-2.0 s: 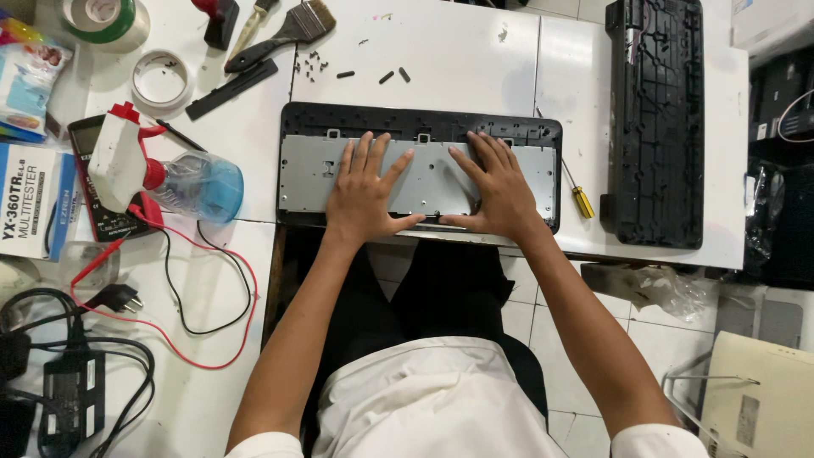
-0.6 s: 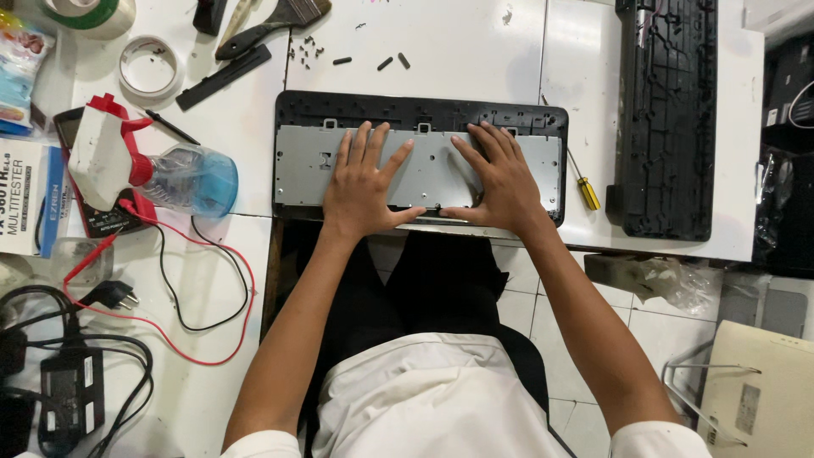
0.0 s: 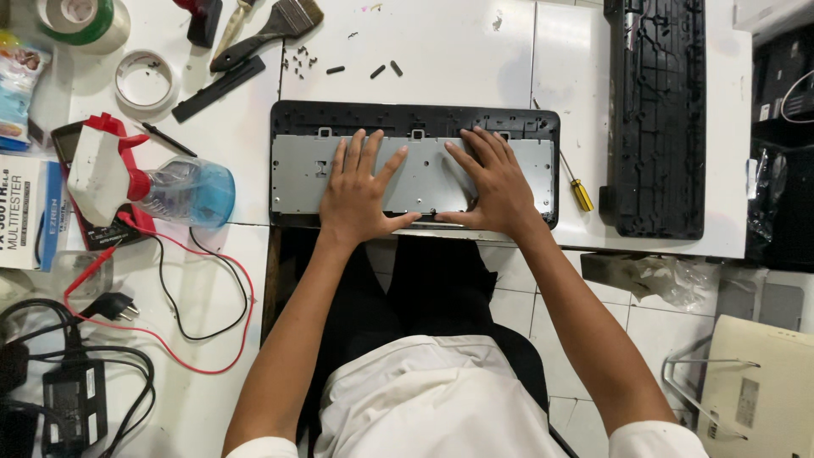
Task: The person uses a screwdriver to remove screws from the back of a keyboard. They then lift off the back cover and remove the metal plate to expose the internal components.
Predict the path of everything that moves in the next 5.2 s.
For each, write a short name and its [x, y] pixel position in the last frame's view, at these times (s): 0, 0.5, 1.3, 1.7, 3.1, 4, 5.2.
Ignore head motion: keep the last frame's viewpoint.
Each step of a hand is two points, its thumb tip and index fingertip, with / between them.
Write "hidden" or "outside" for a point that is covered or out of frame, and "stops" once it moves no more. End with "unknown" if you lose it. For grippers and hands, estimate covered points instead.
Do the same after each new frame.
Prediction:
silver metal keyboard plate: [412, 176] [412, 176] [412, 176] [412, 176] [412, 176] [413, 171] [415, 134]
left hand: [418, 219]/[406, 150] [418, 217]/[406, 149] [417, 219]/[406, 150] [416, 219]/[406, 150] [416, 219]/[404, 150] [412, 229]/[402, 147] [404, 142]/[406, 138]
right hand: [435, 222]/[443, 144] [435, 222]/[443, 144] [436, 223]/[443, 144] [437, 223]/[444, 144] [434, 222]/[442, 150] [447, 217]/[442, 158] [504, 173]/[495, 129]

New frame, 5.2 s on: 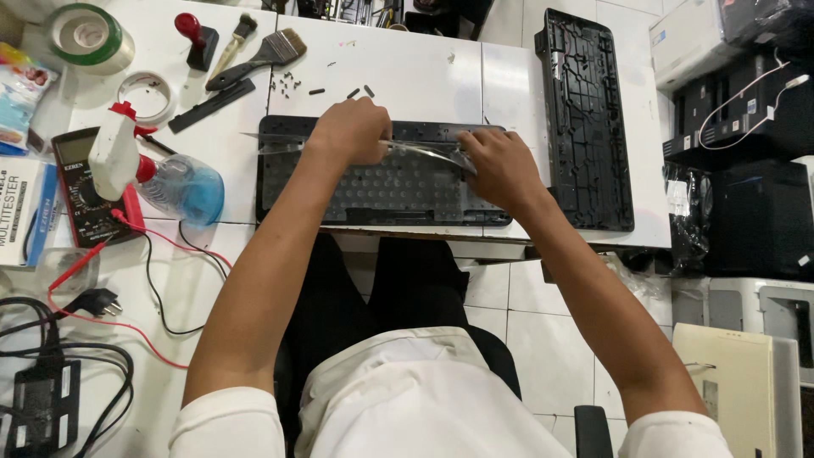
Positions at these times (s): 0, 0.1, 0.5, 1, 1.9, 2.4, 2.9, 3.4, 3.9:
silver metal keyboard plate: [388, 142] [389, 142] [392, 139] [382, 125] [378, 143] [373, 148] [385, 162] [381, 133] [389, 147]
clear plastic circuit membrane: [420, 151] [419, 150] [413, 150] [383, 151] [387, 189] [381, 203] [377, 217] [370, 190] [386, 203]
translucent rubber dome sheet: [387, 186] [387, 186] [387, 186] [392, 186] [405, 196] stops
left hand: [379, 149]/[380, 146] [377, 144]/[377, 142] [361, 147]/[371, 138] [371, 185]/[360, 176] [276, 183]/[299, 121] [283, 163]/[302, 103] [288, 170]/[315, 118] [278, 146]/[307, 82] [292, 156]/[324, 94]
right hand: [465, 174]/[454, 137] [466, 156]/[460, 141] [476, 143]/[469, 142] [493, 140]/[485, 131] [484, 177]/[472, 171] [468, 193]/[464, 189] [411, 238]/[413, 129] [488, 205]/[451, 206] [506, 207]/[489, 199]

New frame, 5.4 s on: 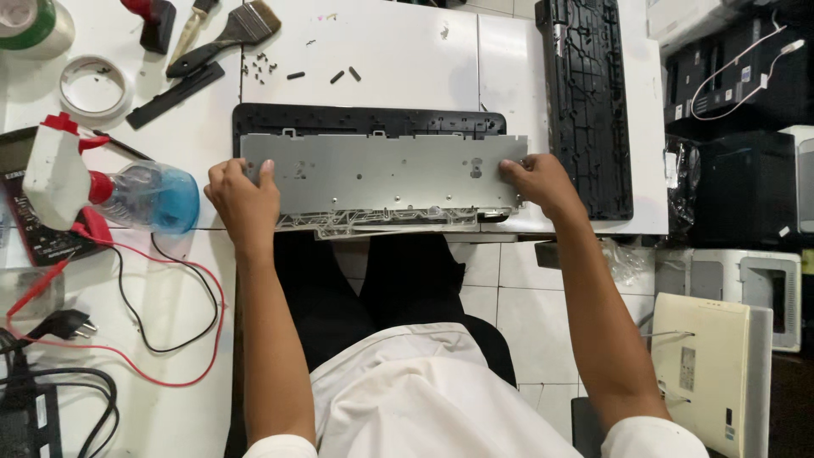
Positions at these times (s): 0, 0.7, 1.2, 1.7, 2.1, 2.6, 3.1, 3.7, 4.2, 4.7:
silver metal keyboard plate: [384, 173] [387, 178] [383, 182] [386, 180] [388, 180] [395, 181] [400, 180] [416, 189] [433, 173] [428, 97]
clear plastic circuit membrane: [384, 221] [385, 228] [380, 229] [383, 227] [385, 227] [395, 228] [398, 230] [413, 241] [429, 229] [419, 182]
left hand: [267, 164]/[249, 168] [263, 172]/[246, 173] [284, 181]/[246, 173] [288, 183]/[244, 174] [287, 180]/[241, 170] [297, 195]/[253, 164] [406, 240]/[431, 229] [295, 218]/[310, 201] [276, 188]/[283, 169] [225, 113]/[221, 100]
right hand: [503, 165]/[515, 174] [505, 167]/[521, 174] [498, 168]/[512, 177] [498, 170]/[510, 176] [499, 174]/[526, 156] [503, 174]/[513, 175] [512, 173]/[533, 175] [540, 179]/[549, 177] [579, 185]/[585, 178] [634, 105]/[641, 91]

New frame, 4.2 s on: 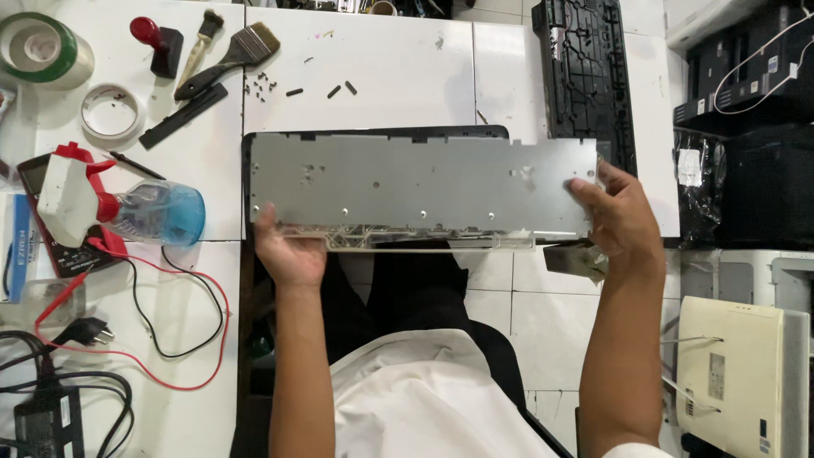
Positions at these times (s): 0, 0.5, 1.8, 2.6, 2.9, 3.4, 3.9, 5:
silver metal keyboard plate: [422, 183] [405, 112] [399, 91] [407, 197] [392, 183] [388, 198] [391, 198] [387, 182]
clear plastic circuit membrane: [420, 238] [400, 194] [397, 177] [409, 243] [394, 231] [390, 241] [392, 240] [388, 226]
left hand: [271, 201]/[279, 182] [209, 135]/[208, 123] [205, 118]/[168, 95] [295, 213]/[282, 207] [275, 201]/[265, 193] [268, 217]/[257, 214] [274, 217]/[258, 213] [269, 200]/[249, 192]
right hand: [570, 191]/[577, 184] [618, 110]/[628, 95] [618, 81]/[644, 60] [522, 186]/[529, 182] [514, 169]/[519, 161] [499, 188]/[518, 168] [496, 194]/[516, 174] [493, 177]/[514, 153]

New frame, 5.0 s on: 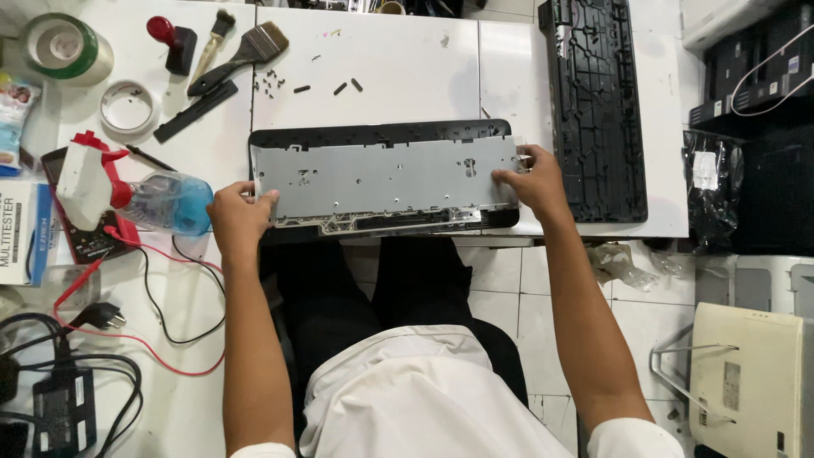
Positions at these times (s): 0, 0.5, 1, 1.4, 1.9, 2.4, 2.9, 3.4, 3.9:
silver metal keyboard plate: [388, 178] [385, 142] [386, 176] [389, 176] [390, 178] [392, 174] outside [428, 51] [420, 52]
clear plastic circuit membrane: [389, 221] [386, 189] [389, 218] [390, 218] [392, 219] [399, 214] [445, 49] [426, 95] [418, 90]
left hand: [273, 196]/[254, 188] [245, 167]/[226, 159] [271, 193]/[254, 186] [273, 193]/[253, 185] [281, 191]/[260, 190] [288, 188]/[272, 182] outside [323, 59]/[301, 53] [309, 108]/[303, 93]
right hand: [495, 173]/[516, 150] [515, 133]/[532, 105] [496, 170]/[514, 148] [491, 170]/[518, 148] [494, 175]/[521, 159] [501, 172]/[516, 154] outside [537, 56]/[560, 37] [604, 93]/[637, 74]

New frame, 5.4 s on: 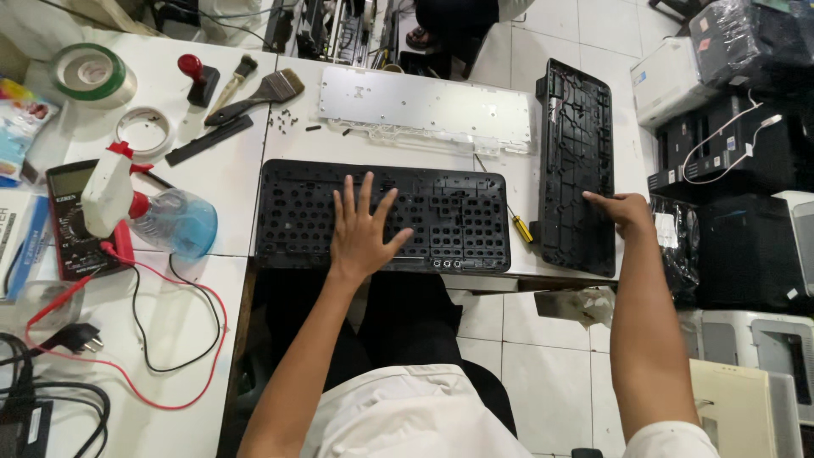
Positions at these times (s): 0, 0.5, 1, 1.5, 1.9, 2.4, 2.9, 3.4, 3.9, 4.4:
left hand: [411, 232]/[394, 192] [292, 234]/[258, 216] [271, 223]/[248, 212] [315, 274]/[317, 277] [308, 262]/[305, 268] [305, 265]/[309, 269] [369, 270]/[365, 271] stops
right hand: [583, 193]/[610, 199] [534, 207]/[536, 203] [493, 221]/[514, 205] [596, 219]/[638, 222] [593, 230]/[620, 231] [588, 232]/[627, 228] [577, 233]/[613, 222] stops

